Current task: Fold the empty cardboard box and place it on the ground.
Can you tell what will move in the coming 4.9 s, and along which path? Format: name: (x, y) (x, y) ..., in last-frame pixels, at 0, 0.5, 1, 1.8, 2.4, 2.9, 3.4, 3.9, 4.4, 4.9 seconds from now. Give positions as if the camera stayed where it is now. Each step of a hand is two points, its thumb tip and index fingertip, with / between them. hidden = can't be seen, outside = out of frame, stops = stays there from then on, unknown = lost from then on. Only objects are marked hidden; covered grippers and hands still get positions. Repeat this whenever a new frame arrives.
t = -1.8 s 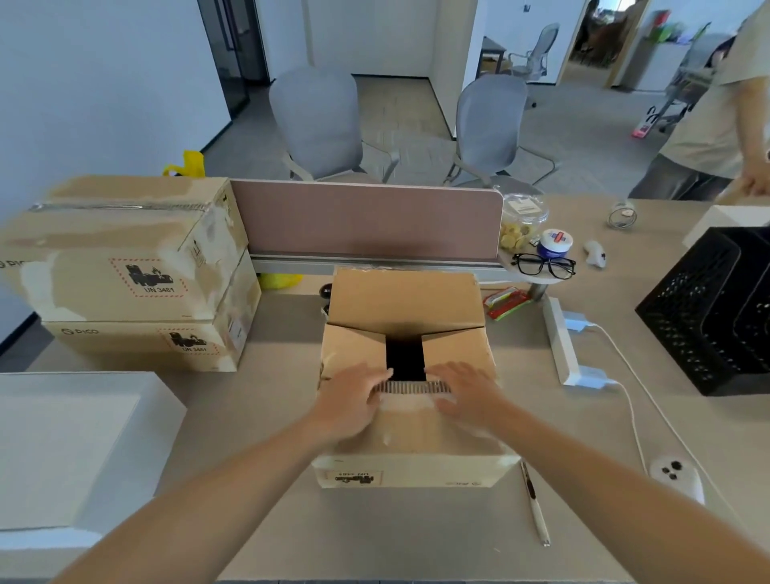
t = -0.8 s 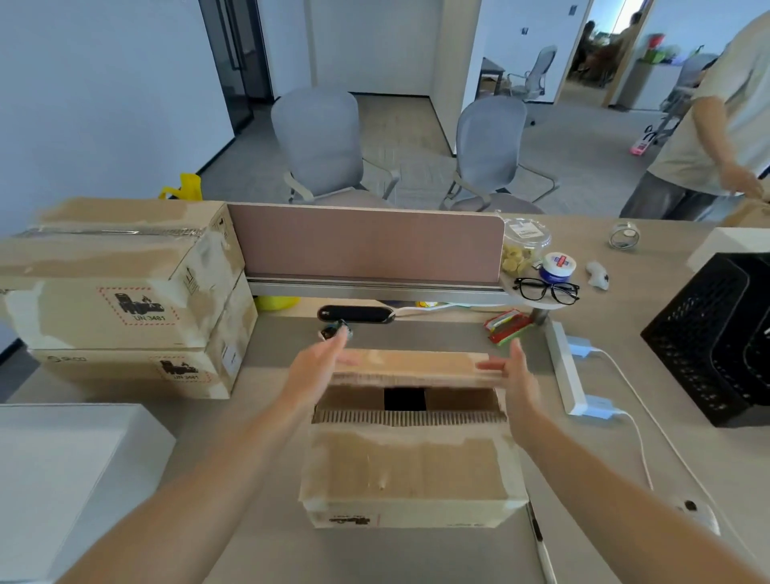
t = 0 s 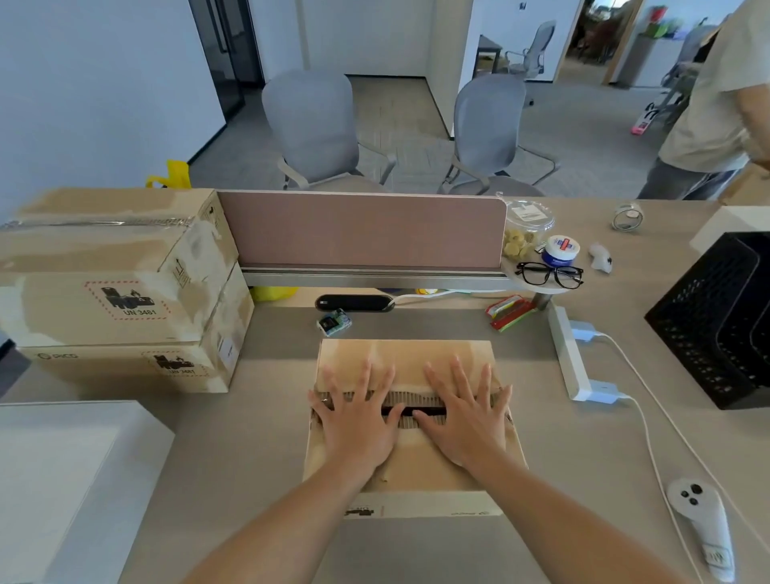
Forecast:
cardboard box with torn seam: (411, 427) (413, 431) (320, 430) hidden hidden outside outside outside outside hidden
left hand: (402, 399)/(390, 360) (359, 400)/(333, 360) (266, 402)/(219, 350) unknown
right hand: (416, 407)/(432, 362) (448, 413)/(478, 364) (378, 405)/(407, 329) outside outside outside outside outside outside outside

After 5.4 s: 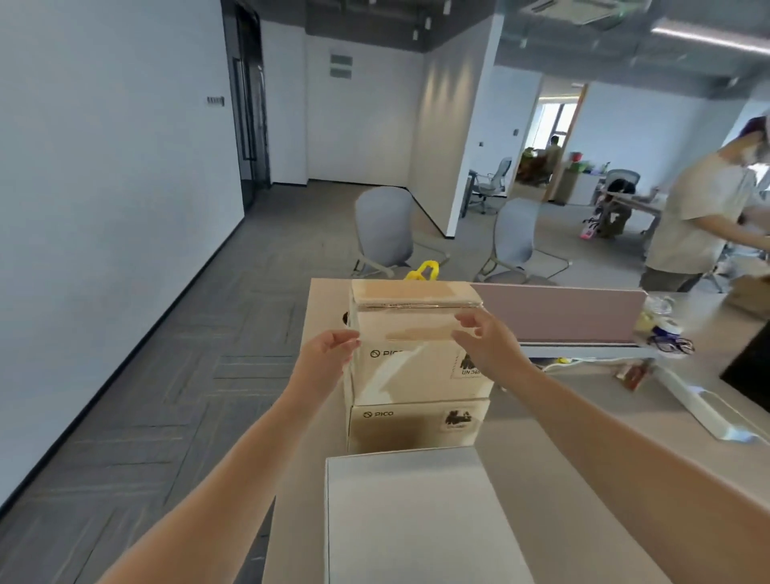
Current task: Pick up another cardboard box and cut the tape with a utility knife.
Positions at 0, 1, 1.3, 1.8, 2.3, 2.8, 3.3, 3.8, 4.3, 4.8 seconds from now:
taped cardboard box: (419, 341) (530, 352) (616, 401) (636, 444) (645, 437) (635, 437) stops
slim utility knife: hidden hidden hidden outside outside outside (754, 408) (759, 413) (769, 420) outside
left hand: (352, 340)/(361, 335) (493, 327)/(474, 327) (578, 381)/(560, 378) (599, 441)/(579, 437) (669, 413)/(660, 393) (675, 421)/(666, 407) stops
right hand: (452, 329)/(452, 315) (583, 344)/(583, 354) (676, 391)/(668, 392) (707, 445)/(699, 440) (754, 517)/(767, 523) (740, 486)/(745, 483) (709, 420)/(698, 414) (719, 425)/(700, 421) (727, 427)/(702, 423) (745, 437)/(726, 441)

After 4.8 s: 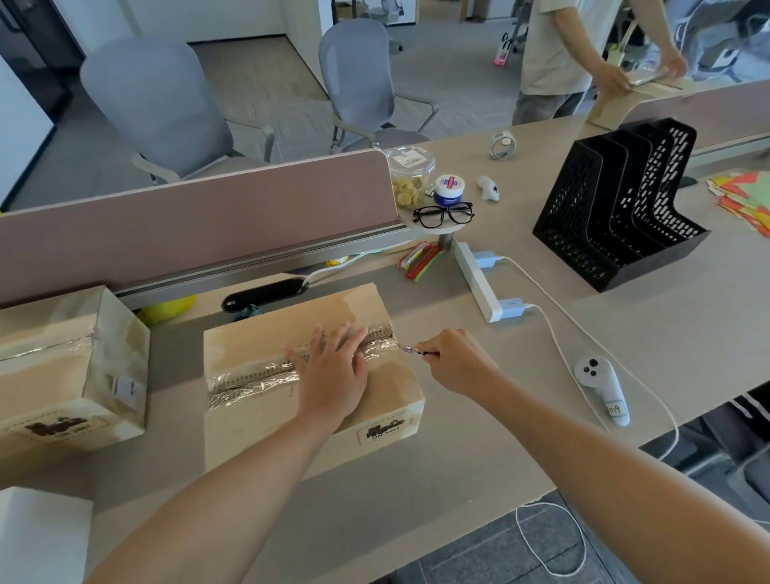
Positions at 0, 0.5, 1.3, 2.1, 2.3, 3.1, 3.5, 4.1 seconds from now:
taped cardboard box: (310, 383) (307, 383) (281, 389) (310, 379) (316, 378) (312, 398) (307, 396) (305, 396)
slim utility knife: (425, 353) (424, 358) (360, 335) (338, 330) (374, 332) (361, 307) (408, 339) (406, 346)
left hand: (358, 354)/(365, 332) (358, 356)/(367, 333) (287, 344)/(277, 308) (315, 348)/(300, 354) (303, 325)/(289, 290) (279, 365)/(248, 346) (368, 369)/(365, 345) (369, 370)/(366, 345)
right hand: (439, 352)/(422, 360) (443, 352)/(420, 353) (370, 371)/(368, 335) (364, 329)/(370, 333) (392, 337)/(393, 348) (379, 314)/(379, 326) (415, 344)/(414, 359) (424, 352)/(426, 370)

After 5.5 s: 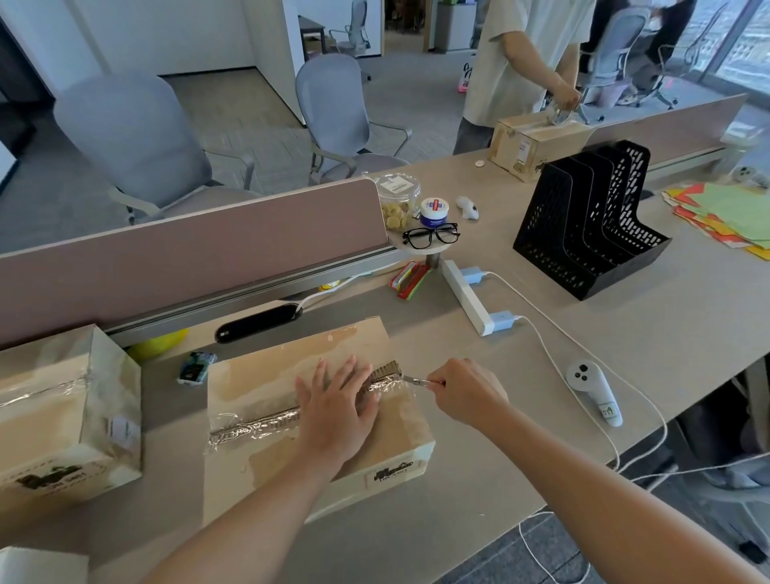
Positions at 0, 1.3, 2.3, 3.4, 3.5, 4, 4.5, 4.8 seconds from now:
slim utility knife: (427, 383) (260, 399) (248, 421) (371, 378) (370, 377) (396, 368) (438, 348) (453, 424)
left hand: (377, 390)/(370, 364) (215, 440)/(194, 443) (217, 444)/(200, 466) (294, 411)/(284, 375) (317, 396)/(318, 370) (366, 391)/(353, 360) stops
right hand: (438, 381)/(449, 402) (273, 392)/(261, 395) (277, 410)/(270, 408) (392, 368)/(380, 374) (392, 367)/(380, 372) (415, 354)/(407, 361) (447, 355)/(438, 351) (447, 425)/(450, 426)

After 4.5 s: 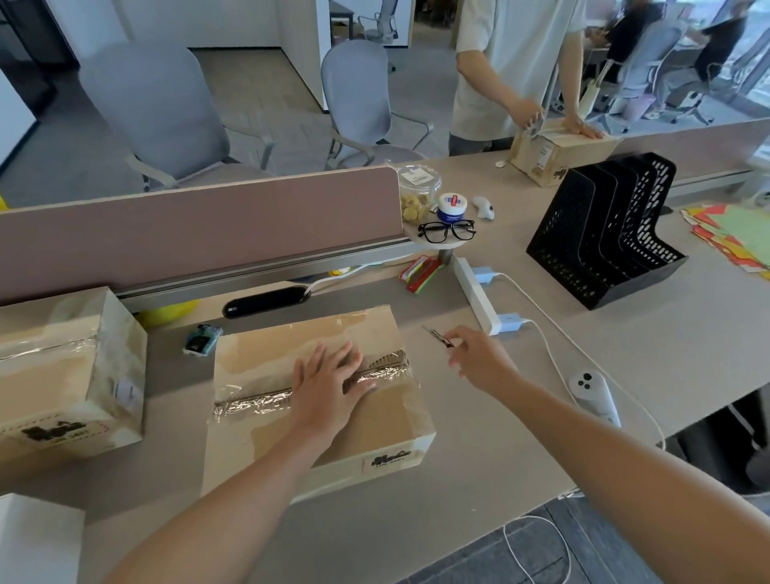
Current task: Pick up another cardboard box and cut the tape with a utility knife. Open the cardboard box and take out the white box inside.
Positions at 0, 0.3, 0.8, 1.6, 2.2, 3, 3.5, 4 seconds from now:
taped cardboard box: (315, 405) (316, 403) (317, 402) (323, 412) (316, 427) (328, 442) (321, 418) (315, 390)
slim utility knife: (446, 342) (453, 418) (465, 466) (470, 470) (470, 470) (470, 470) (470, 470) hidden
left hand: (373, 378)/(360, 347) (373, 379)/(359, 350) (364, 375)/(357, 355) (252, 417)/(239, 428) (159, 371)/(224, 429) (274, 439)/(264, 434) (264, 392)/(270, 379) (255, 308)/(257, 274)
right hand: (455, 349)/(446, 345) (447, 419)/(450, 420) (457, 461)/(462, 454) (405, 374)/(404, 383) (441, 318)/(407, 374) (374, 418)/(373, 410) (363, 356)/(373, 357) (344, 293)/(343, 267)

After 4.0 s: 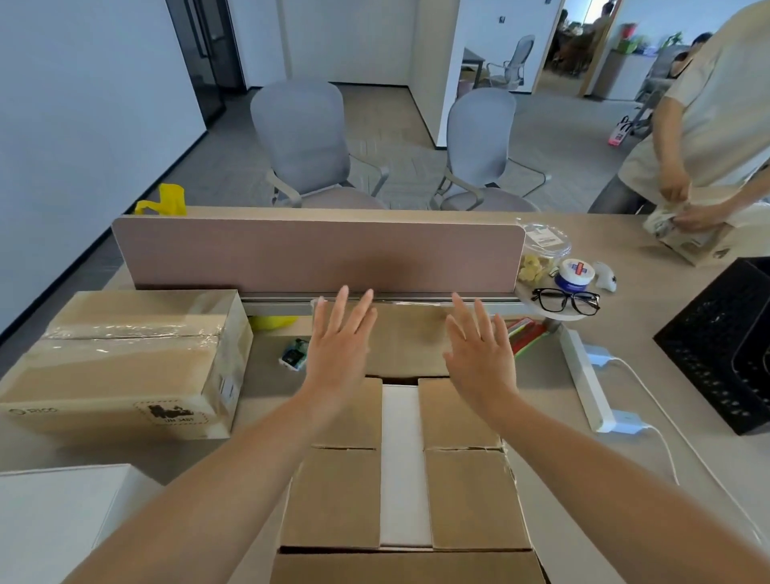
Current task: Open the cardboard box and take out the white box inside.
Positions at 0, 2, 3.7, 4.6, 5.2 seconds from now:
taped cardboard box: (407, 455) (394, 518) stops
white box: (404, 464) (406, 459) (422, 427) outside outside
left hand: (360, 347)/(370, 313) (339, 408)/(326, 391) (320, 356)/(311, 341) outside outside
right hand: (450, 352)/(453, 324) (497, 418)/(491, 418) (517, 376)/(512, 380) (12, 486)/(24, 481) outside

